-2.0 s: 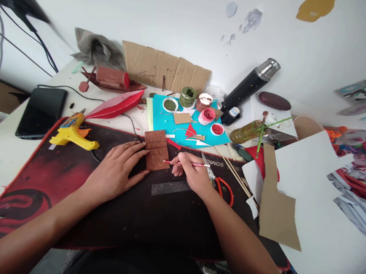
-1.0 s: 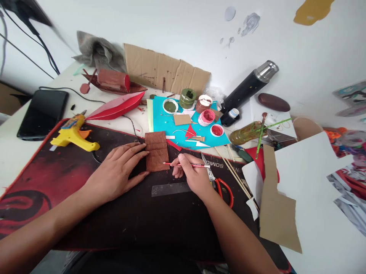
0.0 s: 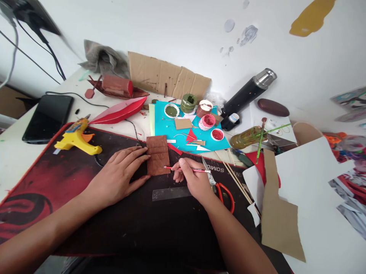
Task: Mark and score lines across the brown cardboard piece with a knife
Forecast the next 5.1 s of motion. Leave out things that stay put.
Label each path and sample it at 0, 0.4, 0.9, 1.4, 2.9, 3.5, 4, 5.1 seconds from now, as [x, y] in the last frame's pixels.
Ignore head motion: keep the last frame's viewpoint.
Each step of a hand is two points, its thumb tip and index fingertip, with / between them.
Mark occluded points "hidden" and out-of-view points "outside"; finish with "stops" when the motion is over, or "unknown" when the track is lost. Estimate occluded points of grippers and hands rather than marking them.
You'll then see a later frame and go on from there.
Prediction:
red pencil: [187, 169] [187, 169] [187, 168] [187, 167] [183, 172] [179, 173] [181, 172] [186, 169]
right hand: [180, 157]/[172, 171] [180, 158]/[172, 171] [180, 157]/[172, 170] [180, 156]/[171, 166] [176, 162]/[167, 174] [168, 166]/[161, 176] [172, 164]/[164, 175] [179, 158]/[172, 171]

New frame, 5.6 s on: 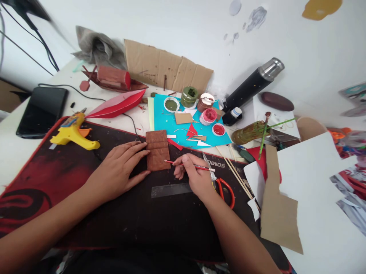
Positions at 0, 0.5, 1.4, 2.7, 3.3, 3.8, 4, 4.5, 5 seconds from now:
red pencil: [190, 165] [199, 165] [187, 140] [194, 148] stops
green and black utility knife: [246, 154] [246, 154] [246, 154] [243, 154] [245, 154] [222, 169] [217, 177] [205, 179] [197, 190]
right hand: [183, 153]/[174, 165] [185, 154]/[178, 157] [190, 141]/[195, 138] [251, 158]/[250, 155] [245, 160]/[249, 153] [220, 173]/[221, 161] [212, 179]/[212, 166] [201, 177]/[197, 170] [197, 176]/[190, 184]

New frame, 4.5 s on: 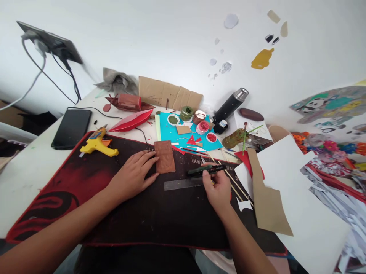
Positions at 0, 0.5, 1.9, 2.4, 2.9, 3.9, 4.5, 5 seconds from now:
brown cardboard piece: [165, 157] [165, 157] [156, 173] [156, 173] [150, 173] [155, 171] stops
green and black utility knife: [206, 170] [201, 177] [192, 161] [183, 175] [173, 168] [176, 170] [223, 172] [225, 170]
clear plastic ruler: [186, 183] [183, 185] [185, 165] [194, 161] [194, 161] [194, 161] [199, 160] [202, 159]
left hand: [157, 173]/[159, 159] [155, 175]/[160, 162] [145, 192]/[153, 175] [150, 192]/[159, 173] [142, 191]/[154, 174] [145, 187]/[155, 169] [192, 162]/[189, 156] [193, 162]/[191, 160]
right hand: [202, 171]/[198, 167] [200, 168]/[194, 178] [191, 151]/[188, 161] [181, 168]/[174, 172] [174, 176]/[170, 174] [177, 180]/[173, 170] [218, 174]/[209, 178] [219, 174]/[211, 178]

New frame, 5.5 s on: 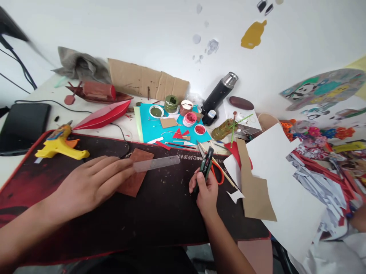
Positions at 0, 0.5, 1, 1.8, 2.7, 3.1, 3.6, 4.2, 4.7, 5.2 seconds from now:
green and black utility knife: [206, 167] [180, 168] [176, 166] [176, 168] [166, 167] [171, 162] [169, 166] [170, 168] stops
clear plastic ruler: [153, 164] [143, 178] [134, 184] [132, 184] [129, 172] [137, 165] [137, 163] stops
left hand: [115, 177]/[136, 172] [93, 197]/[120, 190] [104, 189]/[108, 189] [107, 176]/[109, 168] [122, 184]/[138, 174] [130, 175]/[144, 169] [131, 177]/[145, 168] stops
right hand: [198, 170]/[195, 174] [176, 169]/[171, 173] [171, 167]/[168, 173] [163, 178]/[170, 184] [157, 179]/[165, 186] [163, 171]/[168, 176] [163, 176]/[168, 176] [164, 177]/[165, 170] stops

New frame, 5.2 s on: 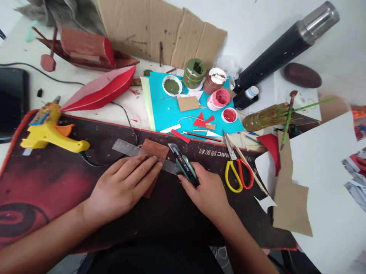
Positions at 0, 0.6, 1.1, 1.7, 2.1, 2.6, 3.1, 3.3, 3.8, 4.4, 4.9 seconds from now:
green and black utility knife: [184, 165] [182, 167] [182, 164] [183, 163] [183, 163] [184, 162] [184, 162] [184, 162] [184, 163] [184, 163] [192, 174]
right hand: [180, 175]/[181, 167] [176, 176]/[179, 169] [179, 173]/[181, 166] [179, 172]/[181, 166] [179, 171]/[181, 166] [179, 172]/[181, 166] [179, 172]/[181, 166] [179, 172]/[181, 166] [179, 172]/[181, 166] [180, 173]/[181, 166] [185, 182]/[186, 181]

